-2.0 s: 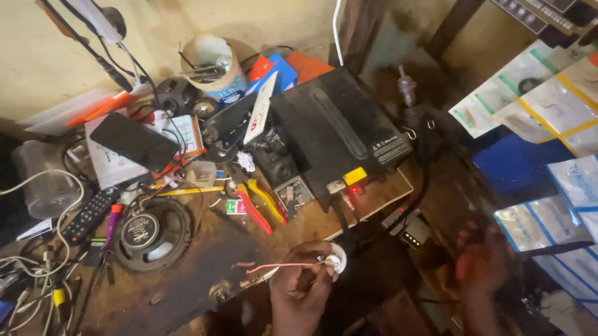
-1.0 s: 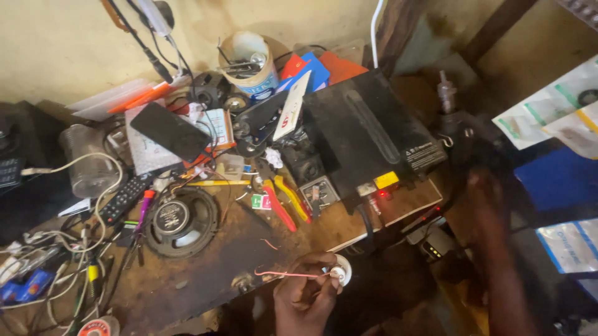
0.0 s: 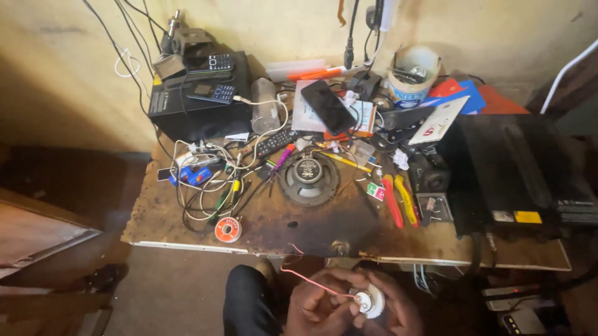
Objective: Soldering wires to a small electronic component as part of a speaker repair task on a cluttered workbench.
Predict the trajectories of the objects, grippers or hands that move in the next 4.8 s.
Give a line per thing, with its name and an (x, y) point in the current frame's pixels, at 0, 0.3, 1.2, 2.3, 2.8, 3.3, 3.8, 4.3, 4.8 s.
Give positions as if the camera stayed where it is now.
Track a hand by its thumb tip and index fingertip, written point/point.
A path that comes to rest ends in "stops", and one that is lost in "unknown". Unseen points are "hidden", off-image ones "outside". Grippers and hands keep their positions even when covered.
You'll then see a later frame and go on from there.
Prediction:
white light bulb with red wires: (370, 301) (366, 304) (370, 307) stops
left hand: (360, 304)/(353, 299) (355, 306)/(348, 303) (352, 301)/(349, 296) (341, 292)/(348, 298) (338, 288)/(349, 292) (343, 301)/(352, 299) (348, 309)/(352, 304) (352, 314)/(354, 305) (352, 322)/(353, 310)
right hand: (361, 320)/(369, 276) (359, 320)/(367, 280) (359, 327)/(371, 287) (377, 320)/(375, 291) (375, 318)/(371, 293) (378, 303)/(367, 294) (375, 322)/(369, 292) (383, 321)/(376, 294) (382, 289)/(365, 287)

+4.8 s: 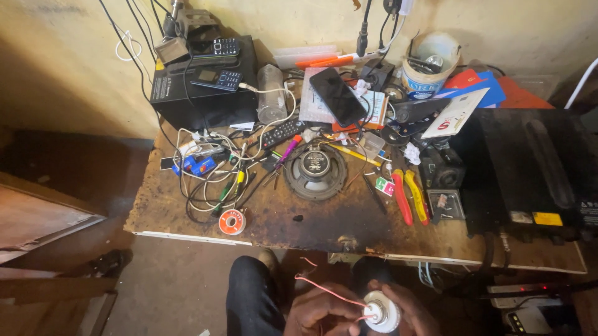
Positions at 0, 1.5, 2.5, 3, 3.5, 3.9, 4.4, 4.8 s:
white light bulb with red wires: (380, 312) (383, 308) (389, 312) (394, 312) (392, 309) (390, 306) (385, 305) (383, 304)
left hand: (363, 328)/(364, 315) (370, 325)/(360, 329) (367, 334)/(369, 334) (368, 311)/(378, 313) (348, 321)/(356, 328) (362, 324)/(366, 331) (356, 328)/outside (350, 324)/(346, 331)
right hand: (388, 286)/(372, 284) (383, 326)/(390, 294) outside/(400, 310) outside/(404, 314) outside/(403, 307) (398, 335)/(405, 303) (393, 329)/(398, 303) (394, 313)/(393, 290)

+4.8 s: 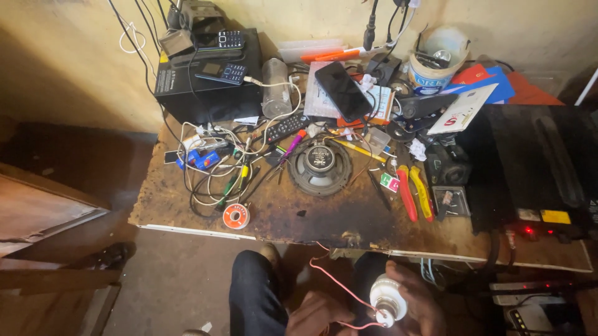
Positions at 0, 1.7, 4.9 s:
white light bulb with red wires: (387, 300) (155, 238) outside
left hand: (356, 319)/(351, 326) (47, 254)/(82, 222) unknown
right hand: (398, 308)/(396, 285) (183, 203)/(170, 231) outside

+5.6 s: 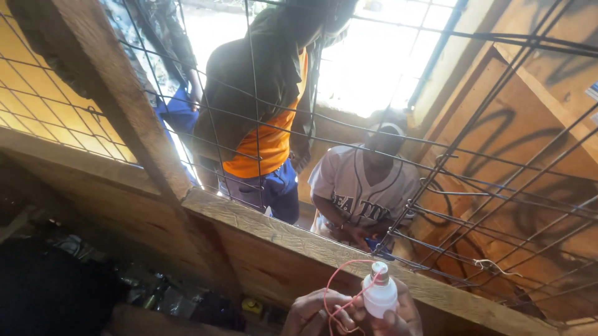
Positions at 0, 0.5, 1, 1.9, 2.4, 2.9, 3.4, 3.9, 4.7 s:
white light bulb with red wires: (379, 292) (374, 285) (351, 272) (298, 289) (308, 292) (309, 283) (317, 255) (317, 204) (315, 179)
left hand: (343, 317)/(352, 302) (341, 295)/(350, 280) (329, 282)/(339, 277) (309, 313)/(309, 283) (314, 316)/(312, 284) (324, 300)/(324, 273) (309, 267)/(312, 249) (284, 238)/(293, 233) (283, 238)/(289, 239)
right hand: (388, 312)/(378, 277) (373, 309)/(384, 274) (351, 298)/(366, 267) (322, 320)/(333, 292) (323, 321)/(348, 296) (315, 309)/(337, 281) (327, 278)/(341, 252) (329, 223)/(334, 204) (317, 201)/(330, 180)

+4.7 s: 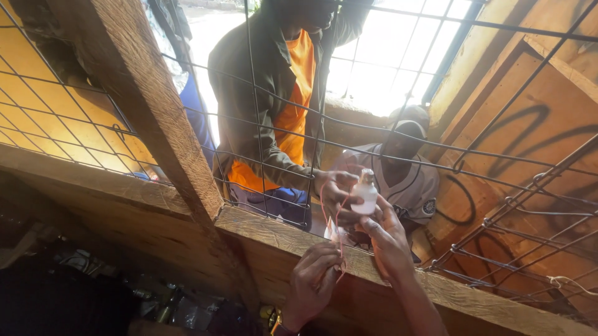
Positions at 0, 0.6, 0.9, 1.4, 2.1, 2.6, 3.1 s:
white light bulb with red wires: (364, 195) (384, 118) stops
left hand: (336, 263)/(342, 262) (333, 265)/(340, 265) (333, 266)/(342, 267) (333, 265)/(341, 266) (339, 271)/(344, 270) (344, 272)/(347, 271) (339, 272)/(346, 271)
right hand: (364, 218)/(372, 193) (420, 287)/(417, 270) (434, 303)/(440, 295) (427, 297)/(431, 293) (429, 308)/(429, 304) (429, 303)/(429, 294) unknown

